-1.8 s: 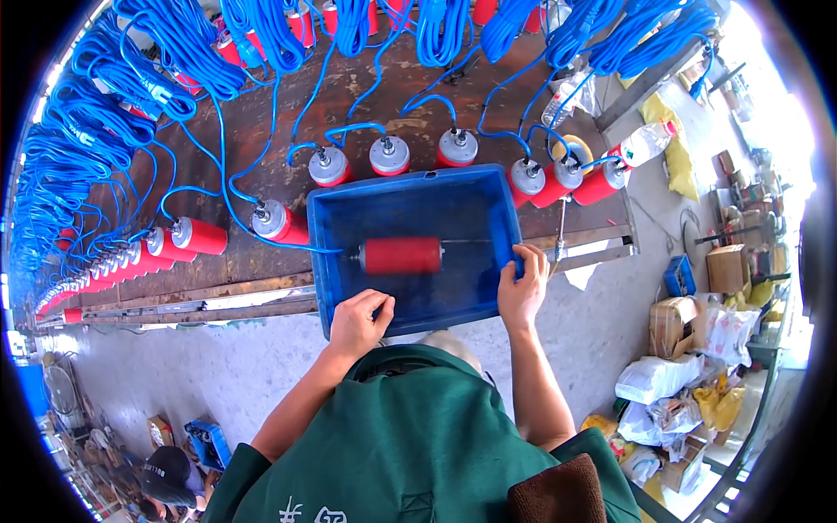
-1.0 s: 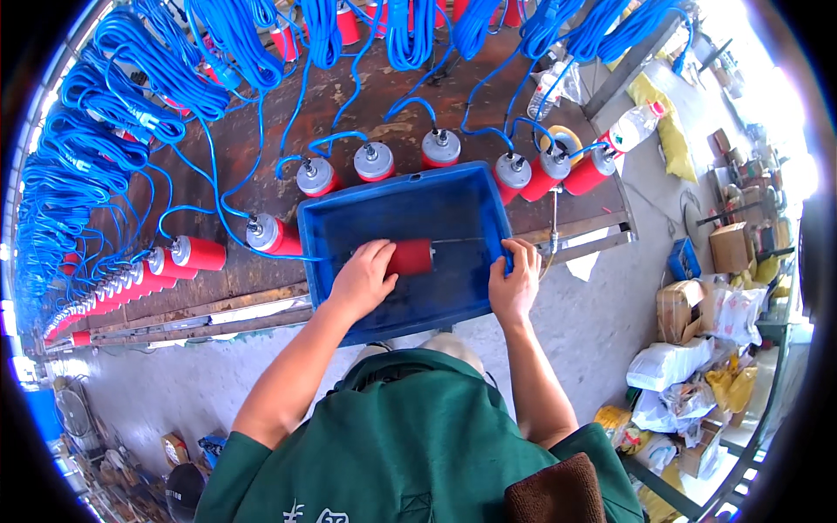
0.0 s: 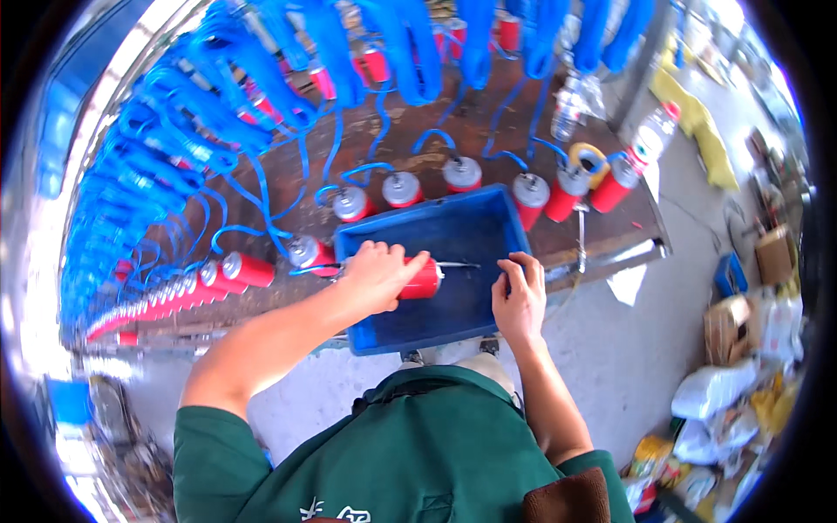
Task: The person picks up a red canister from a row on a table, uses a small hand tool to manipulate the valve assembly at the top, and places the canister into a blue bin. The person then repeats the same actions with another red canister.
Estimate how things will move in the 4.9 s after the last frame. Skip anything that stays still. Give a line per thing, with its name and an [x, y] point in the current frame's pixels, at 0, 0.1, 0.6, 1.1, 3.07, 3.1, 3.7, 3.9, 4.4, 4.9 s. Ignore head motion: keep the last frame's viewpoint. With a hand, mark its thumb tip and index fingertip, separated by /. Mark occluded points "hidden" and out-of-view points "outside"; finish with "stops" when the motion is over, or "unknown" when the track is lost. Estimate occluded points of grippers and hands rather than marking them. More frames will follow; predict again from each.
red canister with blue cord: [396, 277] [393, 281] [364, 301] [347, 305] [357, 306] [358, 307] [358, 305] [358, 306] [360, 304] [360, 295]
metal T-handle valve tool: [459, 265] [456, 266] [430, 282] [412, 282] [408, 284] [408, 285] [410, 287] [410, 287] [419, 273] [408, 296]
left hand: [388, 301]/[423, 253] [384, 303]/[419, 254] [363, 320]/[392, 276] [353, 327]/[368, 281] [358, 330]/[377, 282] [357, 330]/[377, 283] [357, 328]/[377, 282] [357, 328]/[377, 281] [358, 329]/[379, 281] [334, 313]/[295, 299]
right hand: [505, 276]/[506, 261] [484, 270]/[488, 262] [442, 267]/[436, 282] [422, 293]/[416, 258] [397, 292]/[413, 289] [399, 292]/[414, 291] [407, 295]/[416, 286] [407, 295]/[416, 285] [405, 289]/[419, 279] [379, 317]/[397, 284]

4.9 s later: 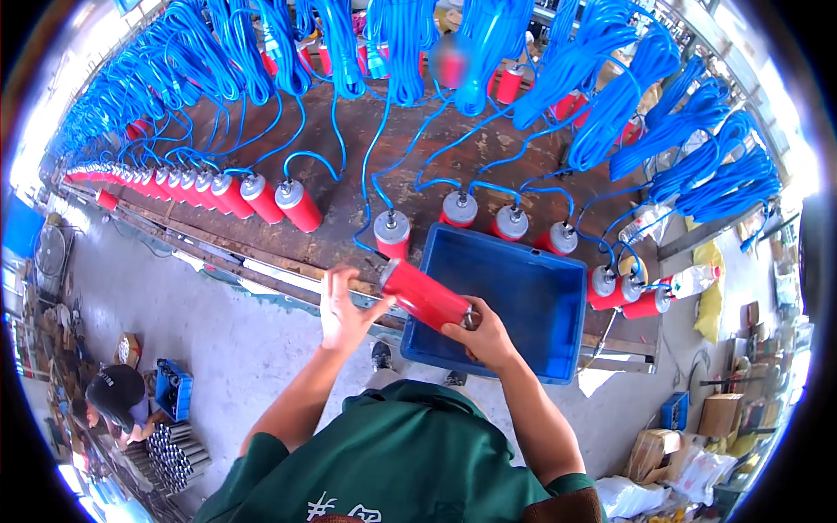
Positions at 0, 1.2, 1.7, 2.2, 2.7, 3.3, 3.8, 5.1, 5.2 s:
red canister with blue cord: [425, 295] [340, 213] stops
red canister with blue cord: [392, 235] [392, 235] [393, 234] [379, 241] [398, 292] stops
metal T-handle valve tool: [471, 318] [498, 352] [508, 349] [500, 345] [493, 334] [477, 310] [479, 308] [469, 309] [471, 310]
left hand: [392, 301]/[357, 268] [356, 214]/[324, 189] [400, 247]/[375, 205] [391, 248]/[364, 214] [365, 264]/[366, 266] [360, 268]/[380, 275] stops
right hand: [443, 327]/[461, 301] [481, 345]/[492, 339] [505, 354]/[504, 343] [505, 360]/[503, 351] [504, 346]/[504, 337] [489, 320]/[488, 309] [500, 317]/[497, 302] [489, 301]/[479, 302] [477, 318]/[479, 309]

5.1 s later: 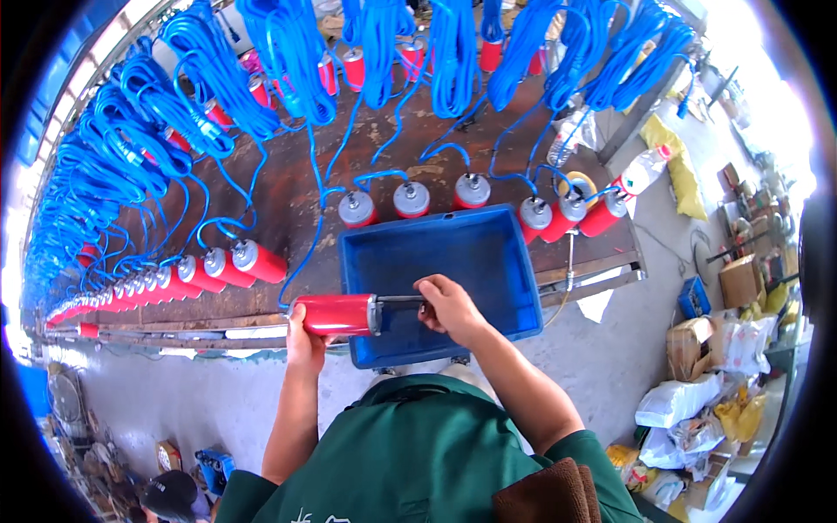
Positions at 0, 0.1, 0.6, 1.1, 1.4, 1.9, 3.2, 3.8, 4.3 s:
metal air chuck on hose: [572, 261] [572, 261] [572, 261] [572, 261] [572, 261] [572, 261] [572, 261] [568, 263] [507, 311]
left hand: [298, 302]/[316, 298] [295, 303]/[314, 300] [292, 301]/[310, 298] [292, 302]/[311, 298] [292, 302]/[310, 298] [292, 303]/[311, 297] [289, 308]/[305, 301] [281, 310]/[294, 306] [295, 303]/[312, 300]
right hand: [421, 285]/[415, 288] [413, 306]/[416, 295] [415, 304]/[423, 283] [418, 287]/[413, 296] [409, 290]/[407, 287] [416, 281]/[410, 288] [482, 256]/[485, 251] [564, 255]/[570, 242] [499, 279]/[492, 276]

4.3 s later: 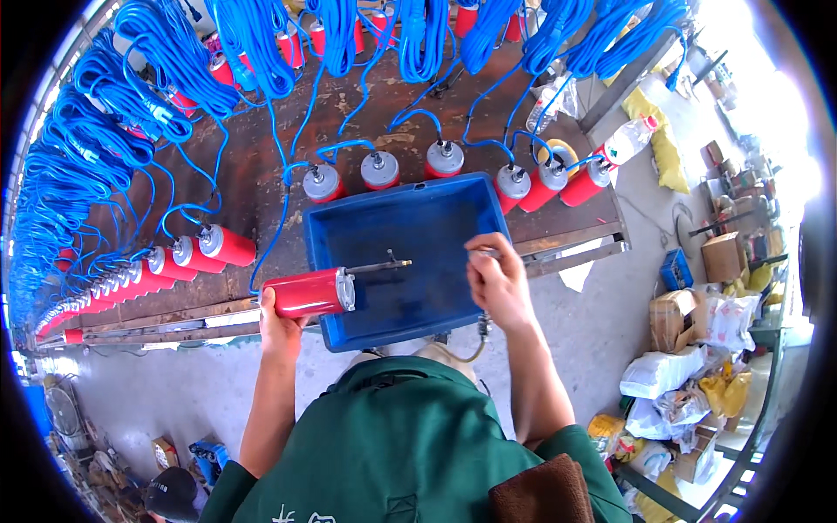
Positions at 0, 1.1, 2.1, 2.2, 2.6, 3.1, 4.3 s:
red canister with blue cord: [309, 293] [310, 292] [404, 255] [403, 258] [396, 265] stops
metal T-handle valve tool: [379, 267] [378, 262] [466, 242] [465, 242] [455, 245] stops
metal air chuck on hose: [485, 288] [422, 290] [568, 247] [570, 245] [552, 222] [551, 230] [550, 231]
left hand: [264, 287]/[282, 281] [269, 285]/[289, 280] [382, 243]/[369, 242] [378, 245]/[371, 246] [372, 278]/[375, 273] [398, 306]/[388, 287] [410, 318]/[402, 296]
right hand: [475, 253]/[468, 250] [418, 244]/[406, 252] [562, 244]/[560, 248] [563, 243]/[560, 245] [544, 236]/[551, 224] [541, 251]/[547, 237] [499, 271]/[504, 251]

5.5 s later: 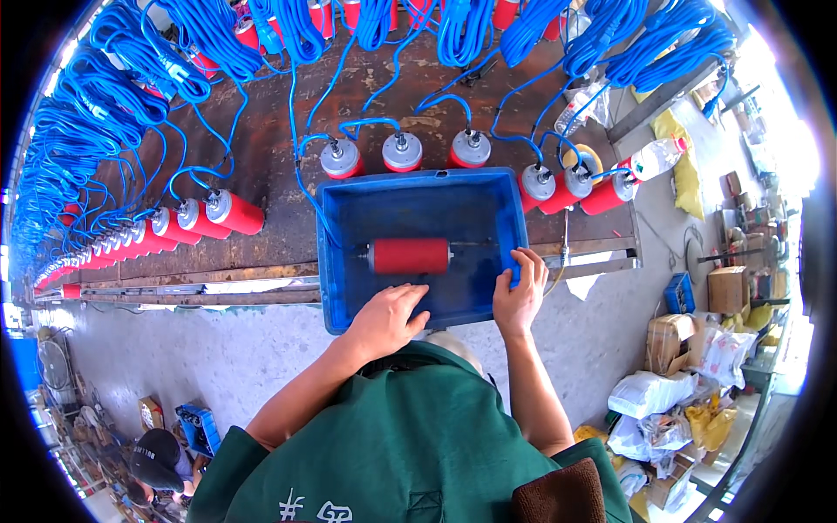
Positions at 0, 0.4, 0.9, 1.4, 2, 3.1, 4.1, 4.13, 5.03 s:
red canister with blue cord: [409, 255] [409, 255] [409, 255] [409, 255] [411, 255] [359, 251] [320, 271] stops
metal T-handle valve tool: [473, 243] [473, 243] [473, 243] [473, 243] [472, 243] [439, 251] [391, 257] [393, 258] [402, 256]
left hand: [428, 315]/[425, 287] [428, 315]/[423, 287] [427, 316]/[424, 287] [424, 308]/[420, 279] [412, 270]/[421, 238] [344, 277]/[396, 227] [324, 297]/[349, 246] stops
right hand: [510, 271]/[517, 251] [510, 271]/[517, 251] [510, 271]/[516, 252] [510, 271]/[516, 253] [508, 271]/[515, 253] [461, 250]/[468, 253] [410, 254]/[409, 272] [411, 252]/[404, 269] [404, 272]/[416, 265]

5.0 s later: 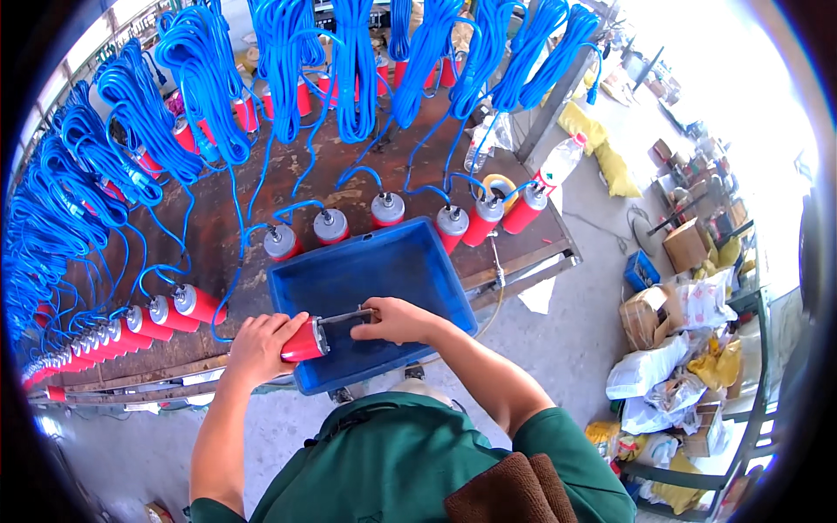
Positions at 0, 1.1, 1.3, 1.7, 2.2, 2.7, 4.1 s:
red canister with blue cord: [288, 341] [295, 345] [295, 344] [298, 343] [300, 342] [304, 340] [235, 290]
metal T-handle valve tool: [349, 315] [343, 322] [344, 321] [346, 321] [351, 322] [357, 356] [452, 340]
left hand: [294, 365]/[306, 314] [299, 364]/[314, 317] [299, 364]/[313, 316] [299, 365]/[317, 317] [299, 365]/[319, 316] [306, 359]/[314, 314] [252, 285]/[216, 274]
right hand: [354, 328]/[364, 321] [344, 326]/[355, 324] [345, 330]/[353, 323] [351, 330]/[353, 315] [353, 328]/[357, 317] [322, 345]/[333, 326] [436, 323]/[437, 316]

